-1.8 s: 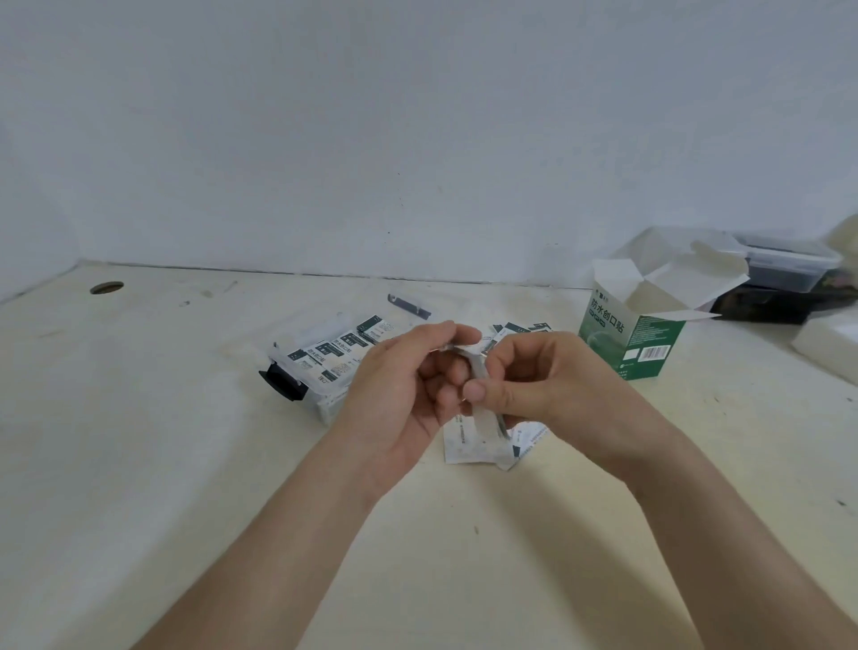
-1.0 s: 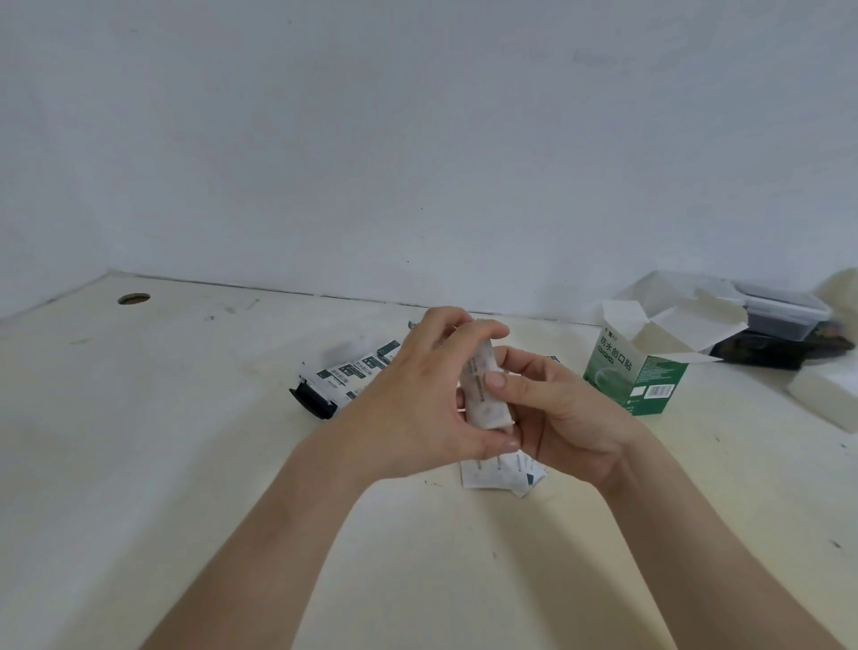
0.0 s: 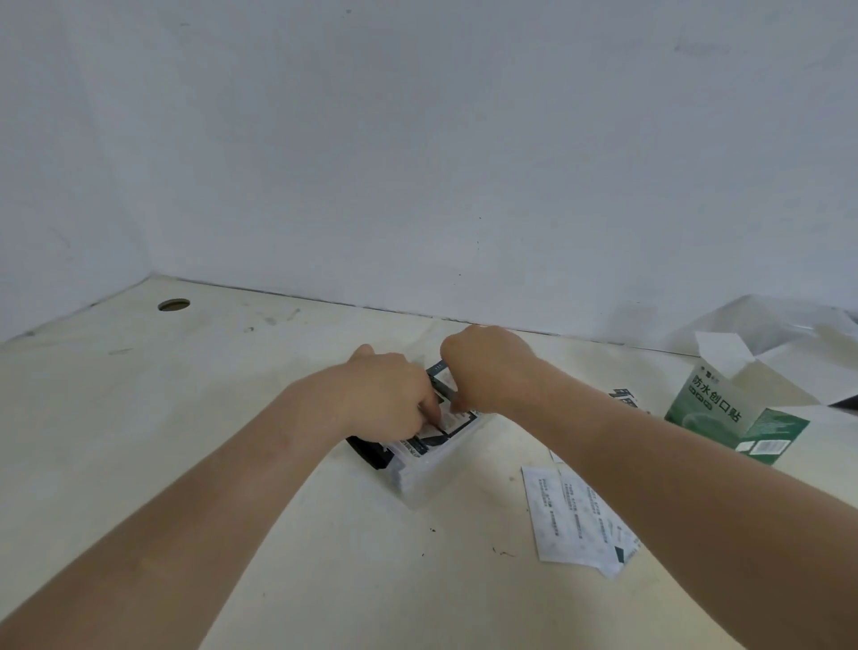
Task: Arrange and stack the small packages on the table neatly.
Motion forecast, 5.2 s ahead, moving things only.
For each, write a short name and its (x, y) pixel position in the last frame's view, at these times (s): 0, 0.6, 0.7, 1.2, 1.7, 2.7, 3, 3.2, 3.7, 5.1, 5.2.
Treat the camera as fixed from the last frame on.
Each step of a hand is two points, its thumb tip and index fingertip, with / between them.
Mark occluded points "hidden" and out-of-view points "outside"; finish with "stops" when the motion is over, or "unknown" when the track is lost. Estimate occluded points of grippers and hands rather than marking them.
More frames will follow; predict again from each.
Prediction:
stack of white and green bandage packets: (446, 397) (441, 399) (442, 398) (443, 398) (457, 395) (462, 386) stops
stack of white and green bandage packets: (576, 520) (576, 520) (576, 520) (576, 520) (576, 520) (606, 513) (596, 494) (583, 492) (568, 481) (571, 516) (585, 525)
left hand: (414, 407)/(450, 426) (406, 407)/(443, 425) (404, 406)/(440, 425) (404, 400)/(435, 423) (404, 406)/(432, 425) (644, 562)/(587, 473) (589, 507)/(603, 464) (573, 492)/(602, 447) (578, 501)/(563, 438) (570, 514)/(549, 520) (584, 533)/(569, 517)
right hand: (458, 390)/(461, 371) (454, 384)/(460, 374) (457, 381)/(462, 375) (461, 379)/(462, 375) (456, 375)/(467, 369) (631, 470)/(620, 440) (601, 513)/(584, 482) (587, 516)/(579, 470) (579, 498)/(590, 484) (594, 543)/(614, 523) (600, 550)/(607, 526)

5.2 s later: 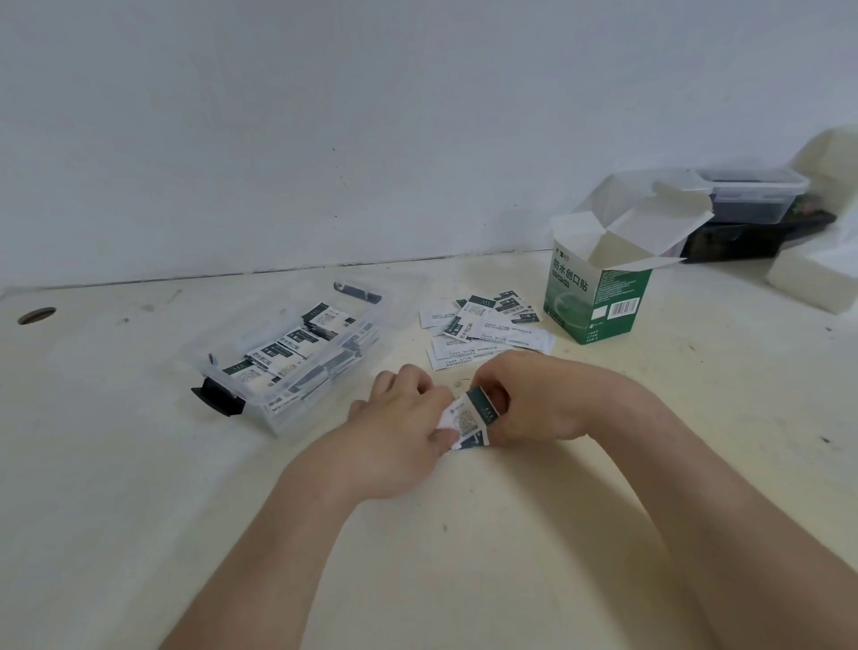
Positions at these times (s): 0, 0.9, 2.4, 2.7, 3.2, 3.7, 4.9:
stack of white and green bandage packets: (468, 420) (426, 405) (473, 353) (489, 362) (481, 388) (521, 334) (495, 343)
left hand: (454, 424)/(446, 415) (442, 370)/(461, 373) (463, 345)/(462, 329) (474, 340)/(500, 311) (496, 420)/(504, 313) (496, 388)/(465, 295) (411, 351)/(439, 299)
right hand: (470, 435)/(476, 413) (452, 373)/(434, 372) (482, 304)/(491, 318) (465, 307)/(439, 325) (444, 380)/(421, 369) (474, 301)/(455, 334) (455, 346)/(457, 346)

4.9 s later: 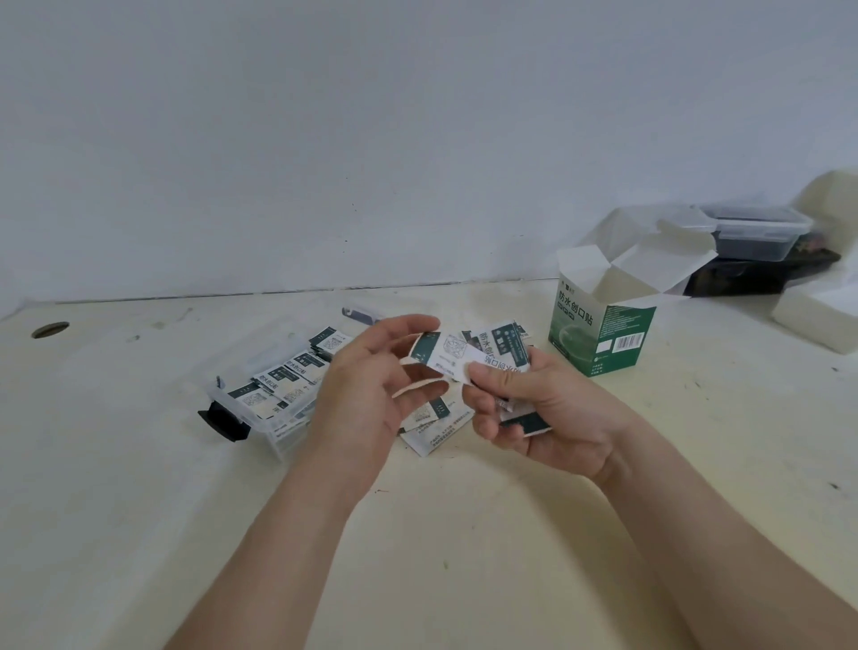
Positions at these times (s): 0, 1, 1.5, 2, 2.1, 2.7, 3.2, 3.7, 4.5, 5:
stack of white and green bandage packets: (499, 375) (494, 411) (470, 400) (428, 378) (429, 370) (334, 305) (311, 351) (307, 375) (311, 366) (314, 360)
stack of white and green bandage packets: (500, 347) (500, 347) (500, 347) (500, 347) (500, 347) (500, 347) (500, 347) (500, 347) (500, 347) (481, 387)
left hand: (415, 381)/(445, 332) (524, 470)/(527, 349) (443, 368)/(468, 362) (402, 357)/(424, 353) (390, 346)/(409, 340) (302, 296)/(320, 288) (261, 363)/(296, 381) (259, 378)/(300, 392) (316, 334)/(366, 337) (447, 422)/(437, 403)
right hand: (459, 378)/(462, 378) (456, 405)/(473, 404) (482, 414)/(430, 397) (431, 386)/(458, 362) (412, 399)/(445, 374) (325, 316)/(338, 307) (315, 343)/(326, 333) (318, 378)/(328, 352) (427, 299)/(427, 298) (495, 382)/(484, 371)

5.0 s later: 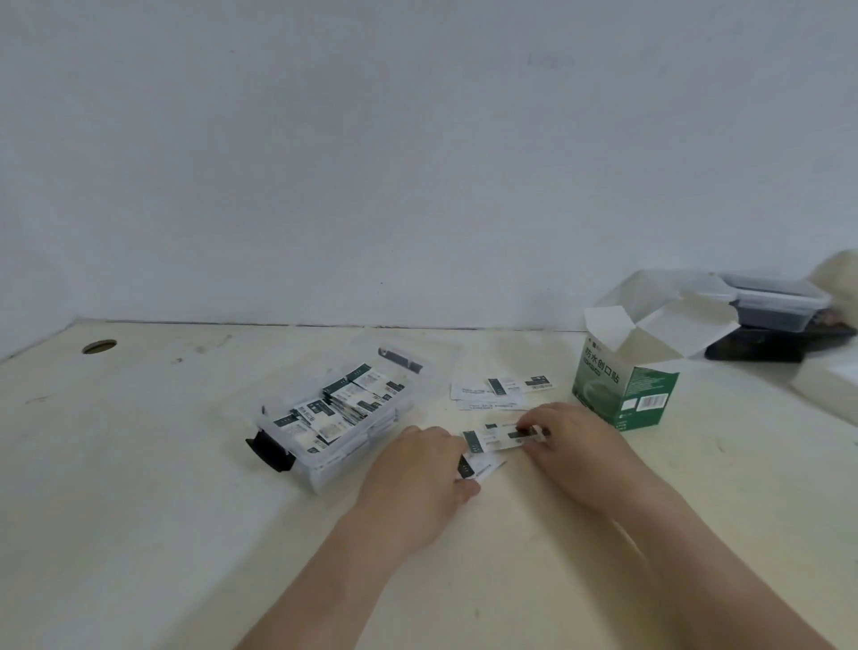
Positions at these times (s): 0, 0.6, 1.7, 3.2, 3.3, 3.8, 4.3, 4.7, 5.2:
stack of white and green bandage packets: (507, 436) (502, 456) (554, 426) (539, 439) (536, 440) (580, 402) (579, 405) (556, 417) (510, 429)
left hand: (478, 470)/(468, 449) (466, 448)/(480, 448) (504, 470)/(495, 420) (454, 500)/(467, 453) (475, 473)/(488, 429) (523, 388)/(527, 362) (500, 450)/(500, 455) (472, 431)/(479, 436) (481, 430)/(489, 420)
right hand: (523, 432)/(511, 420) (518, 475)/(529, 457) (559, 426)/(551, 425) (518, 404)/(519, 410) (513, 395)/(505, 410) (580, 395)/(567, 398) (582, 399)/(569, 405) (553, 408)/(542, 416) (490, 385)/(488, 410)

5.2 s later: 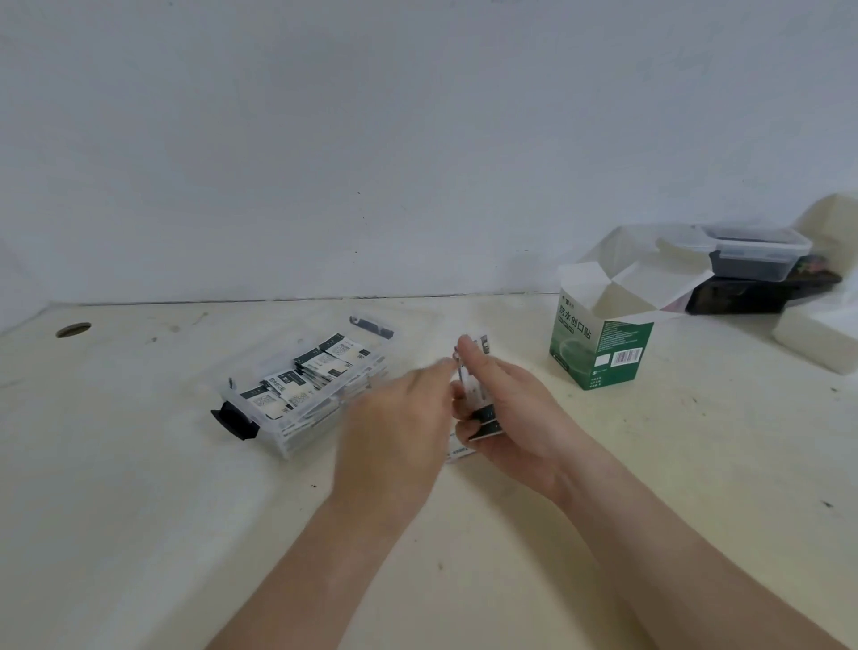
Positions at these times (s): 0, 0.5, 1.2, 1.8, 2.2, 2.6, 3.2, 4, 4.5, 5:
stack of white and green bandage packets: (476, 387) (507, 364) (541, 352) (486, 402) (470, 405) (457, 415) (458, 391) (432, 400) (393, 372) (329, 374)
left hand: (441, 388)/(450, 378) (430, 366)/(433, 329) (435, 447)/(436, 402) (432, 388)/(463, 378) (422, 394)/(463, 372) (483, 456)/(481, 356) (470, 389)/(447, 352) (430, 371)/(425, 361) (345, 310)/(366, 311) (290, 327)/(305, 333)
right hand: (450, 342)/(452, 369) (503, 339)/(482, 345) (538, 323)/(502, 329) (467, 366)/(448, 402) (453, 373)/(428, 393) (437, 431)/(416, 430) (481, 406)/(462, 378) (434, 434)/(444, 416) (395, 400)/(410, 383) (326, 406)/(344, 384)

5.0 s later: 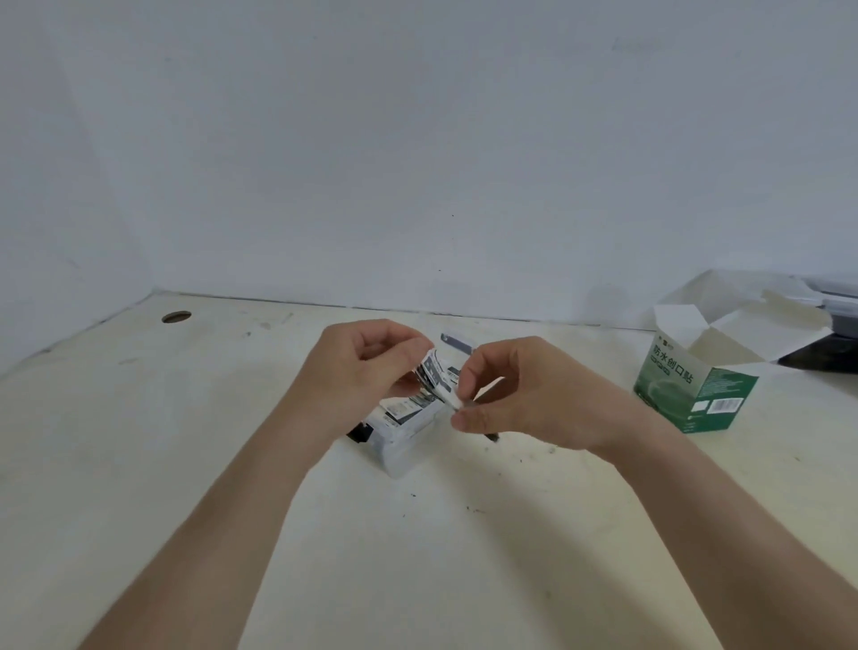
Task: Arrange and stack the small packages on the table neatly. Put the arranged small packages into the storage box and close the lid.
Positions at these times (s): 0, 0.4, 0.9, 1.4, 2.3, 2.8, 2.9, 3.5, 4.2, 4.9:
stack of white and green bandage packets: (449, 391) (502, 342) (476, 342) (424, 383) (434, 388) stops
clear plastic storage box with black latches: (405, 420) (405, 420) (405, 420) (405, 420) (405, 420) (417, 409) (413, 404) (429, 419) (429, 419) (439, 430)
clear plastic lid: hidden hidden hidden hidden (376, 344) (400, 340) (400, 340) (455, 282) (426, 369) (441, 382)
left hand: (420, 343)/(432, 350) (420, 377)/(447, 364) (425, 383)/(443, 382) (396, 350)/(406, 350) (347, 371)/(351, 350) (342, 351)/(360, 356) (357, 362)/(370, 365) (371, 301)/(389, 308) (361, 377)/(348, 363) (395, 392)/(399, 364)
right hand: (453, 422)/(467, 403) (487, 352)/(508, 351) (467, 346)/(487, 343) (426, 362)/(438, 343) (433, 303)/(440, 308) (464, 369)/(465, 327) (469, 368)/(465, 332) (544, 298)/(549, 319) (490, 389)/(477, 364) (507, 396)/(510, 393)

